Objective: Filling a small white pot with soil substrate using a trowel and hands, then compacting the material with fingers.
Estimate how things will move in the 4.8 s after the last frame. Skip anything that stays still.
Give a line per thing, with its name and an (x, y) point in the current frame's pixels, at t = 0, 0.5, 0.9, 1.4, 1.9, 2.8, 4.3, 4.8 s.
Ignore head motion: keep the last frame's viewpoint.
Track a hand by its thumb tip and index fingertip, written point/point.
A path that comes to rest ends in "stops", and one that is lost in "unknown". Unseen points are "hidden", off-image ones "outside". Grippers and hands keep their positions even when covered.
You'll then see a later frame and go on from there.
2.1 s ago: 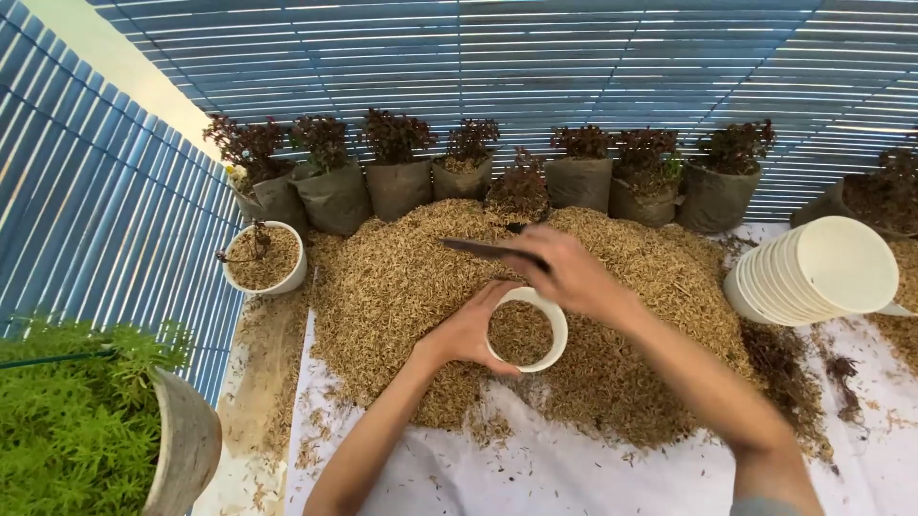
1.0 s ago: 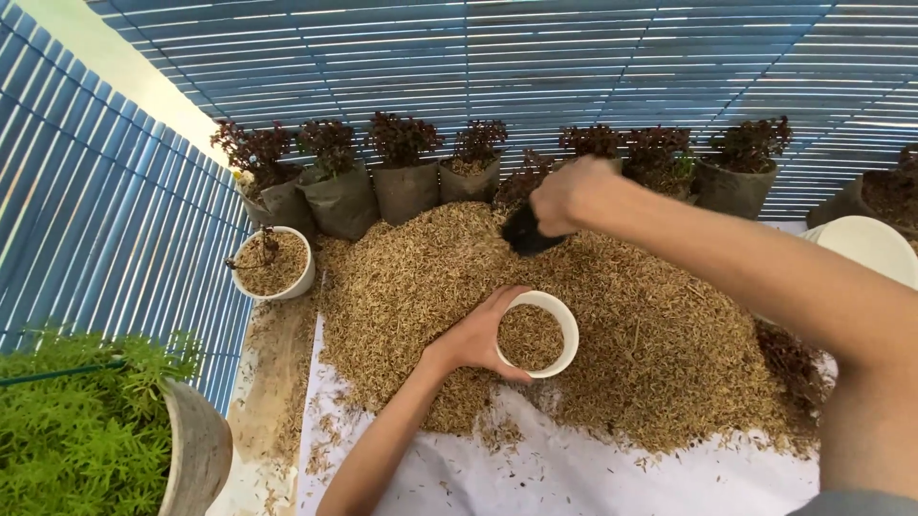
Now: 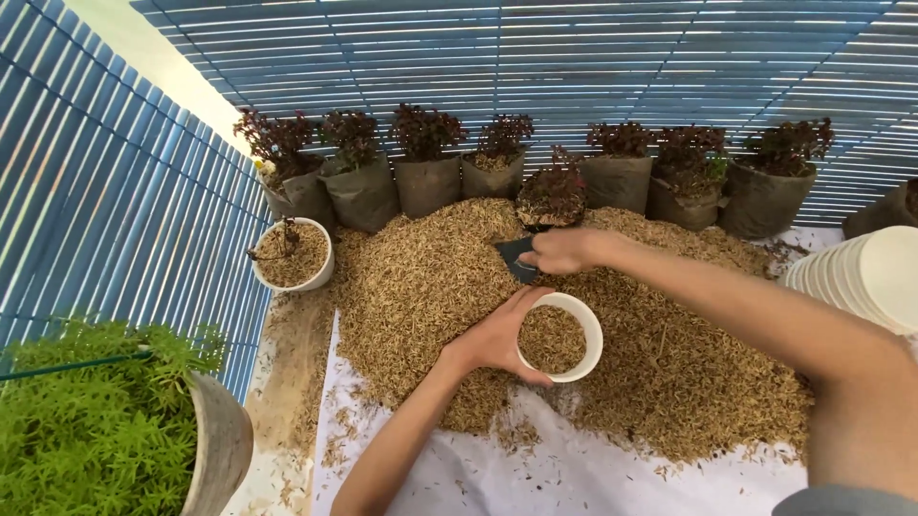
black hand trowel: (534, 257) (555, 238) (618, 275) (586, 304) (579, 227) (517, 263) (593, 328) (581, 336)
right hand: (518, 262)/(549, 280) (539, 228)/(570, 258) (596, 268)/(634, 288) (609, 303)/(641, 305) (600, 217)/(626, 237) (498, 267)/(531, 284) (611, 328)/(625, 328) (589, 331)/(592, 334)

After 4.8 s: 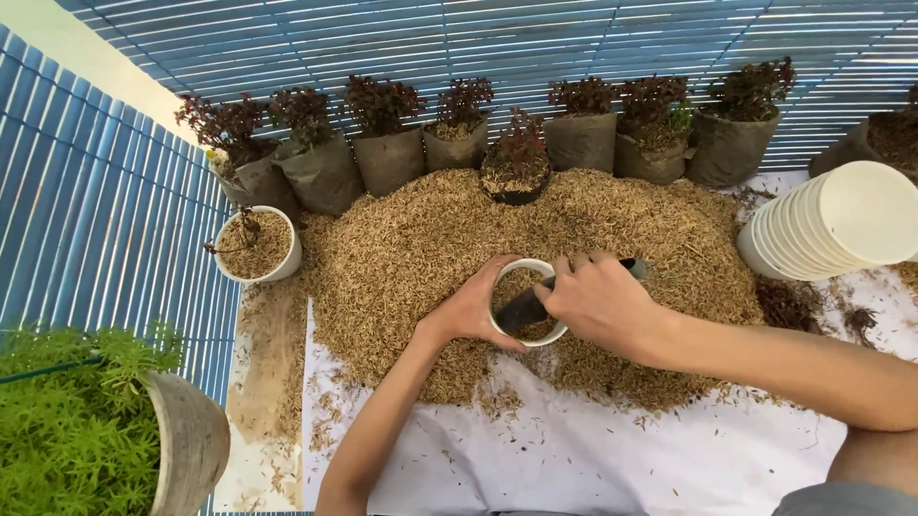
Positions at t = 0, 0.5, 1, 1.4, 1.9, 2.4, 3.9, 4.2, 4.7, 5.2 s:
black hand trowel: (551, 298) (569, 292) (567, 279) (568, 282) (583, 268) (558, 301) (555, 275) (562, 282) (550, 288) (539, 264)
right hand: (558, 292)/(563, 295) (599, 290)/(617, 301) (577, 272)/(600, 283) (572, 275)/(594, 283) (576, 285)/(539, 261) (547, 317)/(522, 309) (539, 271)/(522, 254) (554, 288)/(537, 275) (531, 301)/(523, 299) (520, 266)/(513, 273)

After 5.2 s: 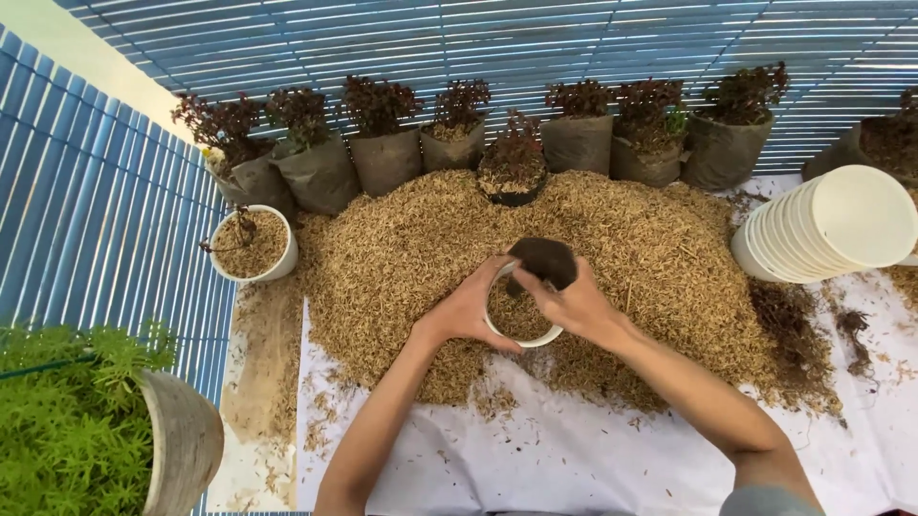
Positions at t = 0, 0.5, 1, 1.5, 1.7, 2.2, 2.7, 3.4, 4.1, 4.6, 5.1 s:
black hand trowel: (535, 267) (552, 247) (530, 228) (520, 232) stops
small dark plant sprig: hidden hidden hidden hidden hidden hidden hidden (689, 246) (528, 238) hidden hidden
left hand: (529, 358)/(521, 255) (524, 360)/(521, 258) (525, 356)/(523, 257) (523, 357)/(523, 255) (521, 360)/(523, 260) (520, 351)/(524, 258) (521, 352)/(522, 255) (509, 279)/(512, 248) (527, 274)/(526, 254) (506, 282)/(508, 256) (505, 284)/(509, 257)
right hand: (516, 269)/(509, 276) (532, 246)/(521, 252) (559, 231)/(525, 220) (551, 238)/(523, 233) (623, 228)/(613, 208) (803, 318)/(833, 325) (839, 313)/(818, 310) (685, 245)/(676, 233) (538, 242)/(535, 230) (777, 325)/(784, 309) (785, 322)/(784, 316)

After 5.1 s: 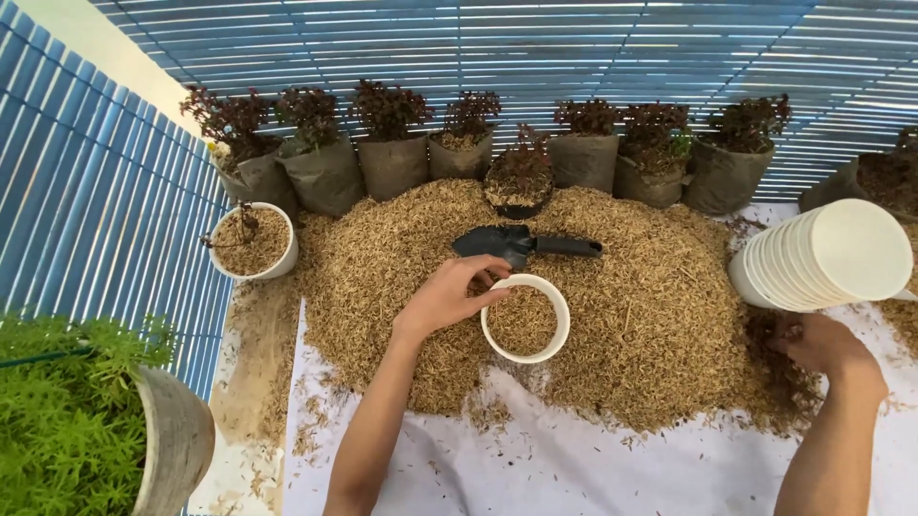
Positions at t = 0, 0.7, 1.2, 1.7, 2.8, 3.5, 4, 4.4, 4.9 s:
thin plant cutting with reddish leaves: hidden hidden (900, 290) (550, 270) (541, 257) (552, 236) (604, 233) (630, 217) (607, 210)
left hand: (508, 296)/(513, 269) (510, 296)/(515, 269) (518, 297)/(522, 274) (560, 330)/(558, 299) (534, 295)/(532, 282) (535, 290)/(541, 280) (535, 295)/(543, 286) (540, 302)/(543, 294) (528, 295)/(534, 291)
right hand: (779, 347)/(778, 341) (818, 332)/(822, 321) (891, 300)/(891, 272) (557, 284)/(551, 233) (536, 287)/(534, 280) (536, 285)/(530, 270) (565, 261)/(562, 244) (586, 239)/(592, 224) (563, 249)/(562, 226)

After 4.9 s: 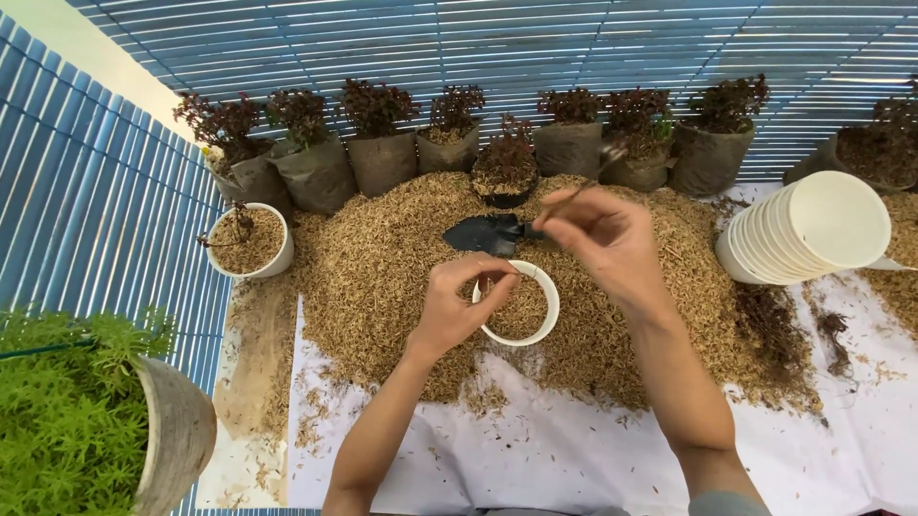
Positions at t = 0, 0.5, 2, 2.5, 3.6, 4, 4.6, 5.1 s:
thin plant cutting with reddish leaves: (582, 186) (574, 198) (533, 219) (516, 270) (517, 307) (510, 302) (511, 290) (516, 300)
left hand: (514, 276)/(519, 272) (509, 280)/(510, 279) (496, 278)/(499, 276) (511, 310)/(505, 303) (495, 309)/(491, 298) (492, 313)/(487, 297) (505, 309)/(496, 293) (504, 306)/(504, 298)
right hand: (542, 227)/(540, 205) (543, 217)/(532, 211) (522, 232)/(510, 232) (534, 282)/(523, 276) (526, 322)/(505, 310) (530, 317)/(512, 305) (525, 321)/(520, 306) (555, 342)/(537, 333)

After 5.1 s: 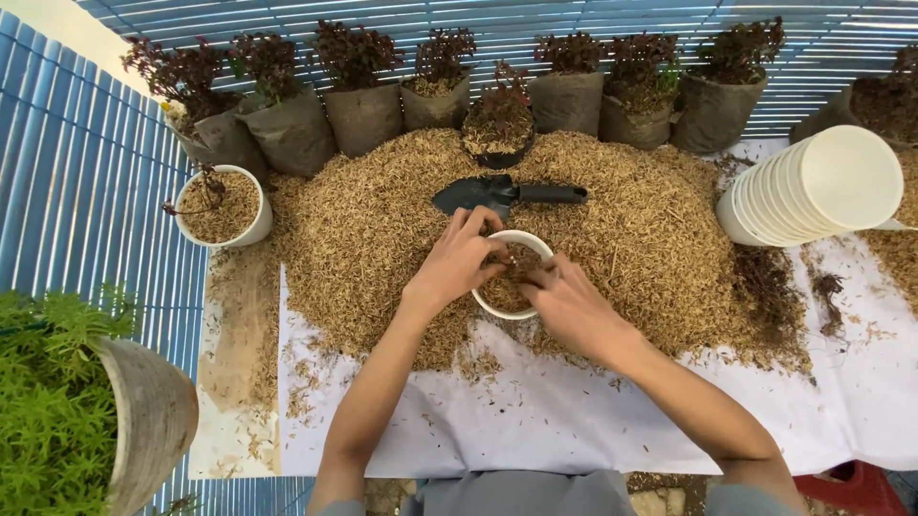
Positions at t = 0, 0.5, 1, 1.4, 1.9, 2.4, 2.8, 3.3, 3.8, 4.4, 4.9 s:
black hand trowel: (508, 193) (508, 193) (508, 193) (508, 193) (508, 193) (512, 196) (542, 176) (571, 188) (588, 194) (539, 205) (529, 197)
left hand: (498, 272)/(497, 264) (496, 268)/(491, 263) (496, 267)/(495, 255) (496, 270)/(497, 256) (498, 273)/(497, 258) (503, 276)/(503, 259) (502, 278)/(505, 261) (502, 280)/(500, 268) (499, 288)/(499, 270) (492, 292)/(503, 272) (495, 298)/(486, 283)
right hand: (551, 309)/(532, 301) (514, 321)/(516, 315) (513, 303)/(530, 272) (509, 321)/(524, 287) (551, 251)/(556, 242) (533, 207)/(535, 186) (561, 193)/(564, 158) (591, 196)/(585, 177) (589, 201)/(614, 212) (528, 210)/(562, 221) (530, 197)/(563, 214)

